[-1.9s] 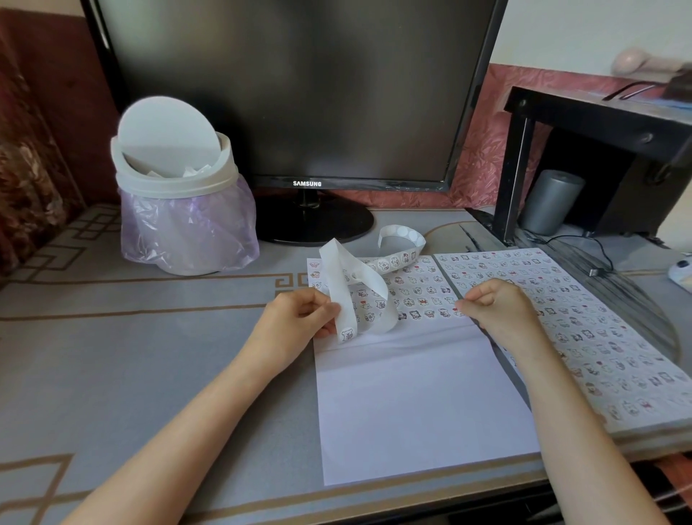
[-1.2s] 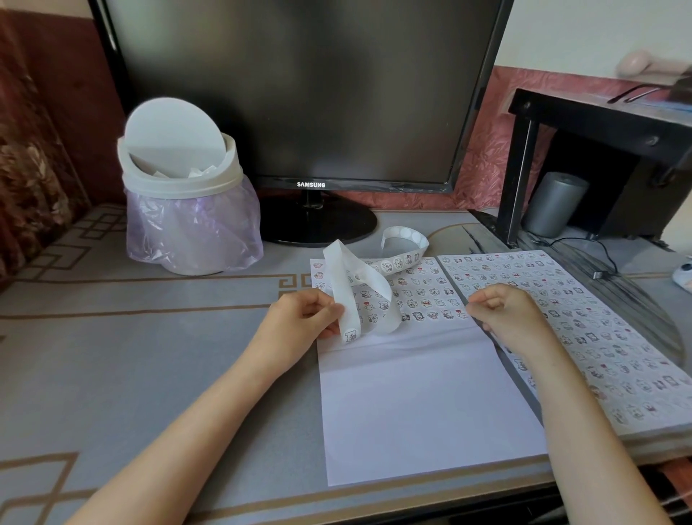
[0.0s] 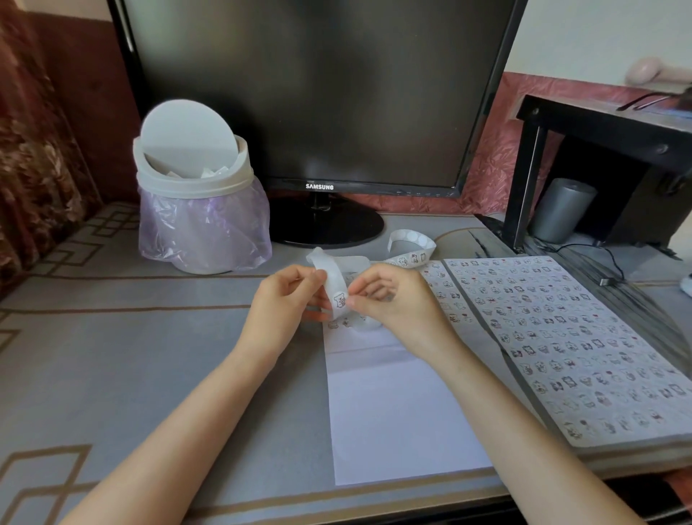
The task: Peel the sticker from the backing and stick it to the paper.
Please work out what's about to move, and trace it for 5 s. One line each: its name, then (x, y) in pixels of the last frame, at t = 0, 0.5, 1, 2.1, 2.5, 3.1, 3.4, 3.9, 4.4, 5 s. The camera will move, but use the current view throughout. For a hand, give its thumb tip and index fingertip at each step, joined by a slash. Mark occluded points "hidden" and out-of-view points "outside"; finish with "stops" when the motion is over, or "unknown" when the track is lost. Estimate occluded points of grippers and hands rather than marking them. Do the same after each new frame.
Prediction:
round cartoon sticker: (339, 300) (346, 291) (347, 292) (346, 291) (335, 335) stops
left hand: (321, 273)/(327, 285) (332, 281)/(340, 290) (332, 283)/(344, 291) (323, 281)/(329, 293) (319, 283)/(324, 294) (320, 286)/(324, 296) (320, 287)/(324, 296) (321, 288)/(325, 295) (321, 288)/(326, 296) (321, 273)/(330, 286)
right hand: (342, 301)/(347, 293) (350, 292)/(351, 284) (348, 294)/(346, 283) (345, 291)/(351, 290) (338, 329)/(337, 329) (333, 332)/(335, 331) (333, 332)/(337, 333) (333, 333)/(337, 333) (329, 324)/(346, 318) (344, 294)/(347, 290)

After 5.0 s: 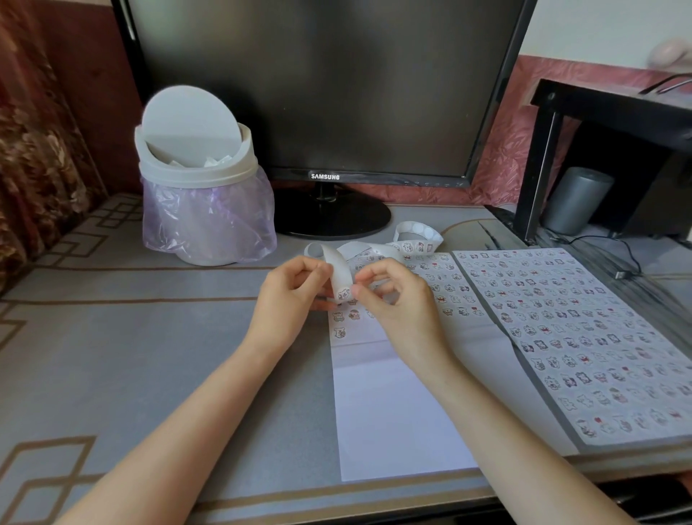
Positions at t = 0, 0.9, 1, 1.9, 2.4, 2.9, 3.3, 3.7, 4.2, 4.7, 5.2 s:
round cartoon sticker: (345, 293) (353, 289) (353, 289) (358, 326) stops
left hand: (327, 265)/(336, 278) (347, 279)/(350, 289) (347, 278)/(350, 289) (337, 282)/(338, 293) (337, 285)/(339, 295) (337, 287)/(340, 296) (338, 289)/(340, 298) (338, 289)/(339, 299) (336, 282)/(339, 295) (339, 269)/(345, 287) (350, 281)/(354, 293)
right hand: (350, 286)/(353, 282) (352, 286)/(355, 282) (354, 288)/(355, 285) (354, 320)/(361, 318) (353, 323)/(357, 321) (352, 324)/(354, 320) (354, 321)/(367, 309) (347, 318)/(363, 314) (358, 313)/(366, 310) (353, 295)/(355, 287) (357, 291)/(358, 288)

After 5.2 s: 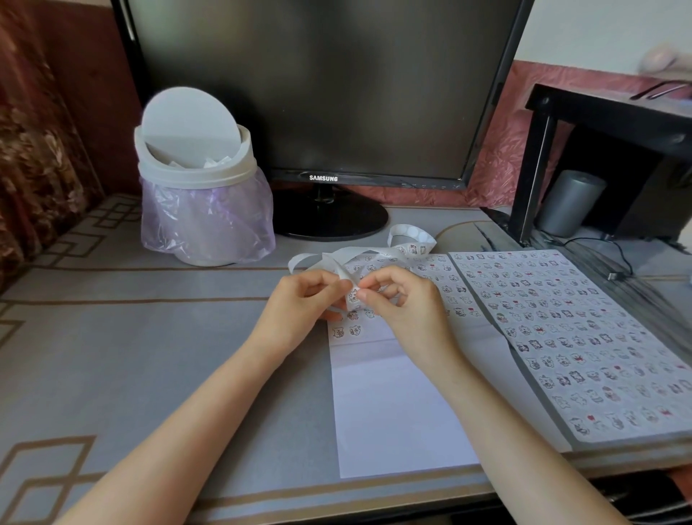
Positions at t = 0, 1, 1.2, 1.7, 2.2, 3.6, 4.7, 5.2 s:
round cartoon sticker: (355, 292) (363, 296) (370, 322) (372, 326) stops
right hand: (355, 291)/(357, 289) (365, 296)/(368, 292) (368, 314)/(370, 312) (368, 319)/(373, 318) (368, 319)/(373, 319) (364, 321)/(379, 312) (361, 291)/(362, 283) (362, 293)/(363, 291)

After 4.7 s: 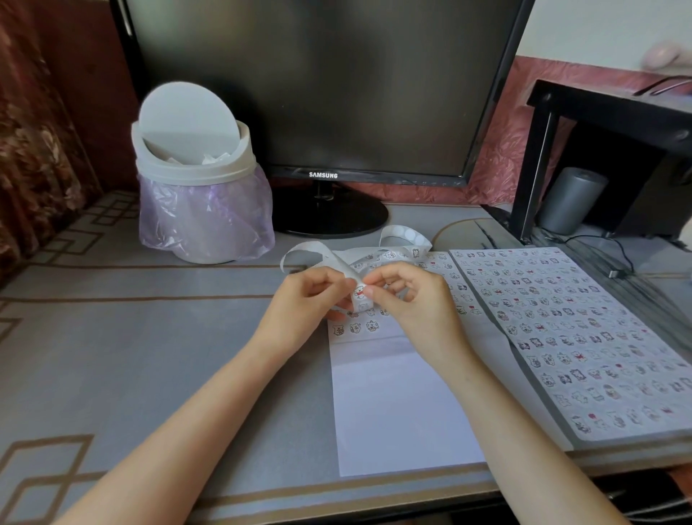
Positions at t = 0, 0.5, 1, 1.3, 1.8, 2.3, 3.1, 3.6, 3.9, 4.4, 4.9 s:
round cartoon sticker: (361, 289) (362, 291) (367, 295) (384, 310) (390, 323) stops
left hand: (353, 280)/(357, 292) (352, 281)/(356, 295) (341, 281)/(344, 297) (340, 285)/(345, 298) (340, 286)/(344, 300) stops
right hand: (361, 289)/(362, 281) (362, 290)/(363, 289) (368, 294)/(371, 291) (382, 306)/(386, 304) (386, 319)/(390, 316) (387, 318)/(389, 317) (386, 320)/(388, 318) (387, 316)/(396, 305) (384, 307)/(397, 305) (383, 320)/(397, 308) (386, 321)/(396, 310)

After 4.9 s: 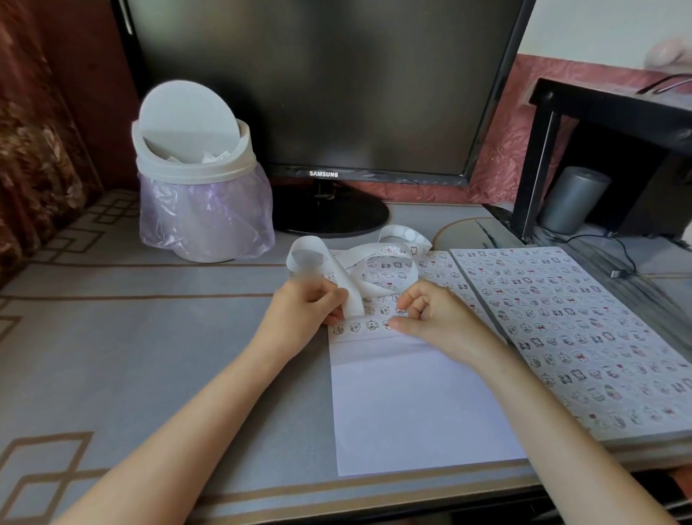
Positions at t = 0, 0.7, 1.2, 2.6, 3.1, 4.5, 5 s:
round cartoon sticker: hidden (354, 302) (364, 295) (368, 294) (401, 296) (405, 322) (405, 321)
left hand: (342, 289)/(345, 303) (338, 271)/(341, 289) (346, 266)/(354, 286) (360, 284)/(360, 298) (352, 285)/(350, 301) (352, 289)/(348, 306) (353, 293)/(349, 310)
right hand: (386, 320)/(396, 309) (376, 295)/(378, 292) (366, 294)/(367, 287) (368, 297)/(371, 295) (402, 292)/(405, 292) (398, 315)/(404, 315) (397, 316)/(405, 317)

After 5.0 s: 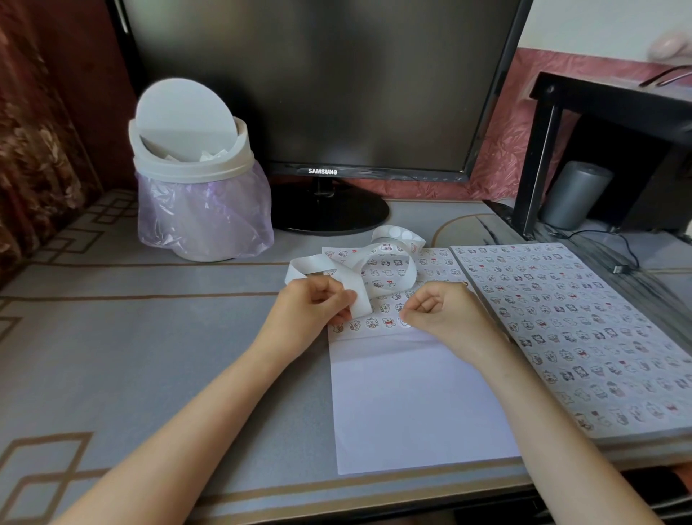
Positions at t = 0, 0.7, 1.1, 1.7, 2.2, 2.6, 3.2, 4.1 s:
round cartoon sticker: hidden hidden hidden hidden (368, 295) (372, 294) (377, 301) (421, 318)
left hand: (353, 291)/(349, 308) (351, 292)/(347, 311) (352, 293)/(347, 311) (348, 276)/(346, 295) (351, 268)/(356, 292) (364, 288)/(364, 301) (356, 286)/(357, 299) (353, 289)/(353, 305)
right hand: (397, 314)/(405, 314) (406, 304)/(410, 300) (405, 307)/(413, 301) (392, 289)/(396, 288) (372, 295)/(372, 290) (374, 294)/(373, 287) (374, 303)/(373, 301) (418, 311)/(420, 308)

